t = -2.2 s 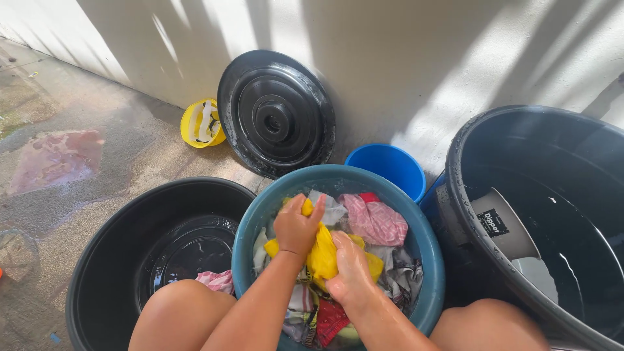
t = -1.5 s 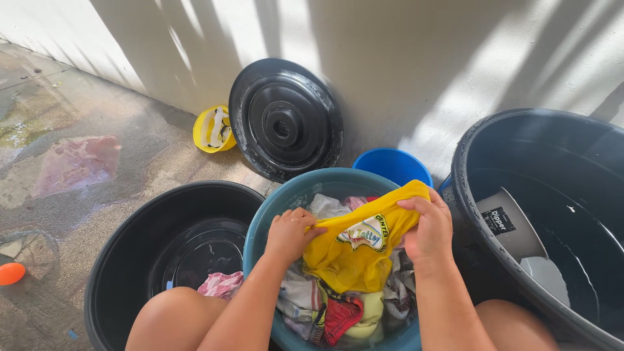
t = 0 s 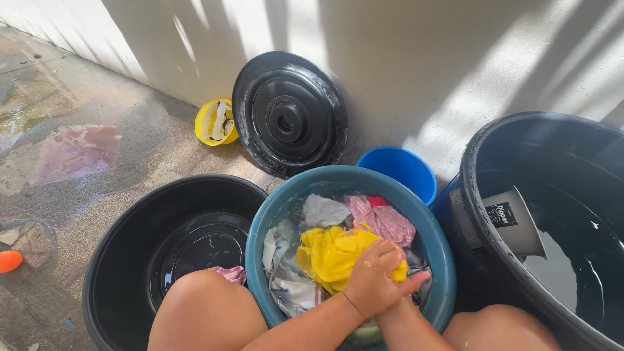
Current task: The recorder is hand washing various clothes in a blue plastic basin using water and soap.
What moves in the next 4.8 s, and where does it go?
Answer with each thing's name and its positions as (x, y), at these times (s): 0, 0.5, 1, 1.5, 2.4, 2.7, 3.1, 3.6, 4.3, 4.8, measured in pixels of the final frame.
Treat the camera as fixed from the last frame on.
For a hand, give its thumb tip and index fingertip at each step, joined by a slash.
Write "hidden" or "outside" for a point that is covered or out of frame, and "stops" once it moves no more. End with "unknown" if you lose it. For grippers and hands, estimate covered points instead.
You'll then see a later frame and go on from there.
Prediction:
yellow printed shirt: (339, 255) (330, 253) (346, 259) (341, 258) (358, 248) (335, 258) (325, 254) (343, 251) (335, 255) (334, 251)
left hand: (423, 279)/(398, 268) (407, 262)/(380, 269) (322, 228)/(320, 206) (319, 261)/(333, 230) (342, 231)/(334, 225) (423, 294)/(396, 271) (397, 245)/(380, 257) (310, 191)/(306, 205) (314, 264)/(318, 256) (311, 213)/(307, 213)
right hand: (386, 246)/(363, 233) (369, 239)/(353, 230) (366, 231)/(378, 227) (347, 265)/(345, 254) (392, 199)/(389, 199) (379, 223)/(366, 217) (364, 237)/(352, 232) (376, 200)/(388, 207) (346, 262)/(348, 250) (322, 256)/(320, 241)

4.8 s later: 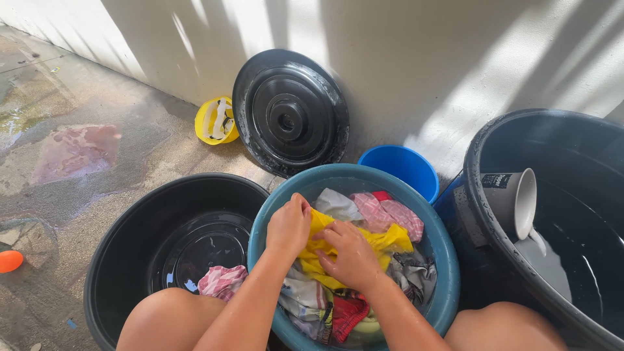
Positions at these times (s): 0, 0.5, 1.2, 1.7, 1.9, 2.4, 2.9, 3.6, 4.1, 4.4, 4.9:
left hand: (309, 211)/(305, 210) (327, 229)/(332, 230) (310, 255)/(318, 231) (313, 255)/(321, 229) (312, 257)/(322, 228) (312, 256)/(319, 228) (313, 251)/(320, 224) (313, 250)/(321, 225) (314, 250)/(318, 230) stops
right hand: (320, 254)/(318, 238) (355, 233)/(364, 228) (354, 260)/(345, 232) (355, 268)/(346, 232) (354, 267)/(347, 231) (353, 268)/(346, 232) (350, 266)/(345, 230) (349, 266)/(347, 232) (356, 268)/(352, 234) stops

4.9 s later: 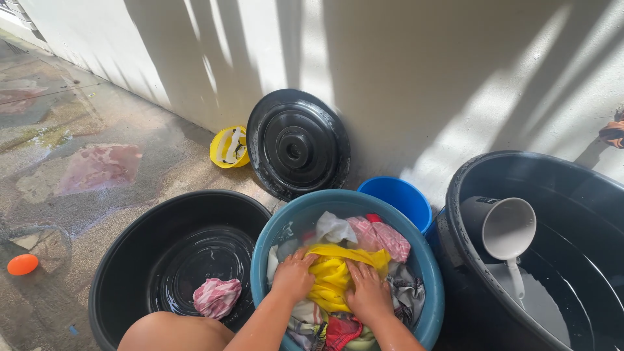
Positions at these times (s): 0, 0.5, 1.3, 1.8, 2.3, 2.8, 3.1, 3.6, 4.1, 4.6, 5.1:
yellow printed shirt: (332, 274) (332, 275) (382, 115) (341, 252) (340, 253) (337, 254) (337, 255) (335, 255) (337, 254) stops
left hand: (309, 273)/(315, 253) (305, 265)/(311, 258) (338, 75)/(328, 27) (315, 272)/(318, 258) (309, 291)/(311, 278) (308, 300)/(309, 286) (308, 292)/(307, 282) (310, 279)/(314, 264) (318, 286)/(320, 274) (318, 290)/(320, 272) (324, 287)/(319, 266)
right hand: (350, 292)/(350, 260) (354, 292)/(350, 266) (431, 141)/(475, 68) (366, 304)/(367, 268) (368, 310)/(365, 292) (364, 308)/(363, 278) (361, 307)/(359, 279) (358, 304)/(357, 281) (357, 305)/(361, 284) (359, 305)/(362, 288) (357, 298)/(363, 272)

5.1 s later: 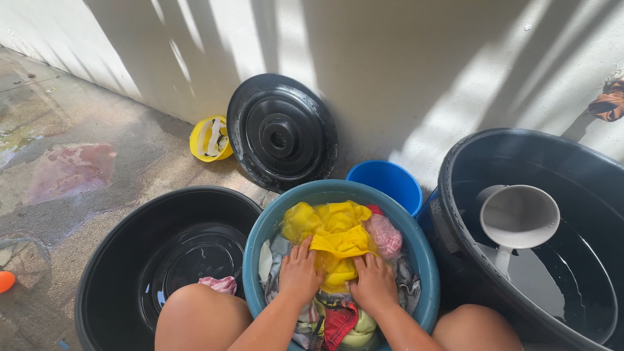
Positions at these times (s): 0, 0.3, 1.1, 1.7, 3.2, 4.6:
yellow printed shirt: (332, 239) (329, 241) (330, 244) (362, 242) (333, 254) (327, 247)
left hand: (319, 273)/(312, 253) (319, 279)/(313, 264) (361, 299)/(363, 286) (339, 262)/(336, 242) (399, 275)/(378, 284) (420, 279)/(394, 273)
right hand: (352, 282)/(356, 255) (351, 285)/(352, 263) (372, 255)/(363, 242) (464, 243)/(409, 212) (378, 259)/(351, 257) (361, 249)/(346, 246)

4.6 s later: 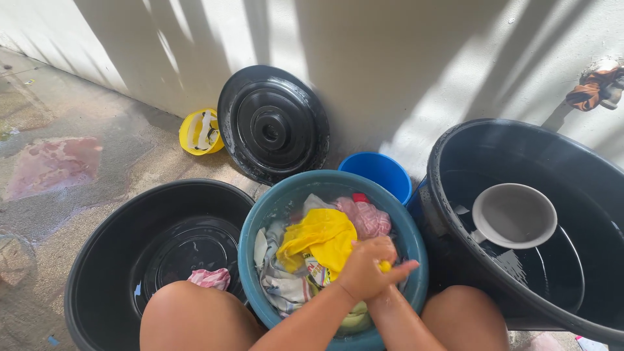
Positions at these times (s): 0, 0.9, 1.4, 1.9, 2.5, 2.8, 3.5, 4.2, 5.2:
yellow printed shirt: (322, 242) (337, 242) (344, 256) (334, 266) (342, 234) (350, 253) (328, 258) (329, 247) (331, 266)
left hand: (412, 270)/(388, 266) (340, 233)/(331, 209) (407, 276)/(387, 264) (342, 217)/(321, 232) (319, 238)/(304, 232) (422, 283)/(391, 272) (309, 211)/(295, 212) (307, 206)/(309, 195) (403, 303)/(379, 279)
right hand: (355, 243)/(340, 241) (367, 233)/(355, 215) (374, 236)/(360, 230) (358, 236)/(339, 236) (390, 212)/(368, 205) (382, 230)/(360, 224) (352, 225)/(336, 228) (360, 232)/(345, 252) (365, 245)/(345, 244)

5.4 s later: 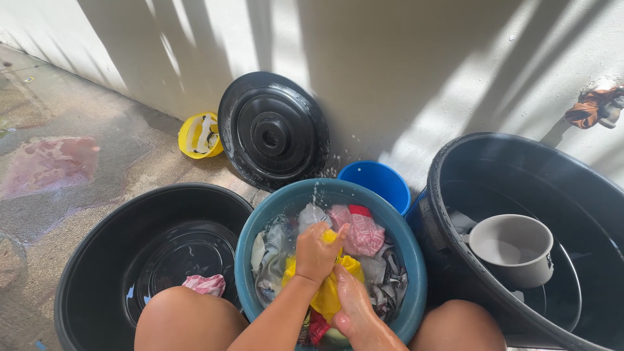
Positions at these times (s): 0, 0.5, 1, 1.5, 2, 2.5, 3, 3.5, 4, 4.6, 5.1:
yellow printed shirt: (330, 278) (333, 255) (374, 259) (363, 285) (351, 238) (367, 246) (326, 266) (344, 269) (332, 264) (348, 234) (363, 235)
left hand: (357, 236)/(334, 242) (371, 194)/(343, 201) (330, 255)/(318, 248) (367, 242)/(347, 251) (297, 188)/(283, 186) (353, 243)/(340, 248) (387, 262)/(365, 272) (311, 238)/(307, 219) (327, 292)/(323, 251) (334, 251)/(320, 223) (354, 245)/(349, 216)
right hand: (338, 265)/(323, 262) (324, 273)/(315, 270) (436, 218)/(400, 213) (350, 258)/(338, 257) (426, 216)/(385, 208) (425, 225)/(394, 212) (351, 250)/(340, 248) (361, 252)/(375, 261) (347, 292)/(346, 278) (375, 212)/(359, 206) (402, 224)/(364, 213)

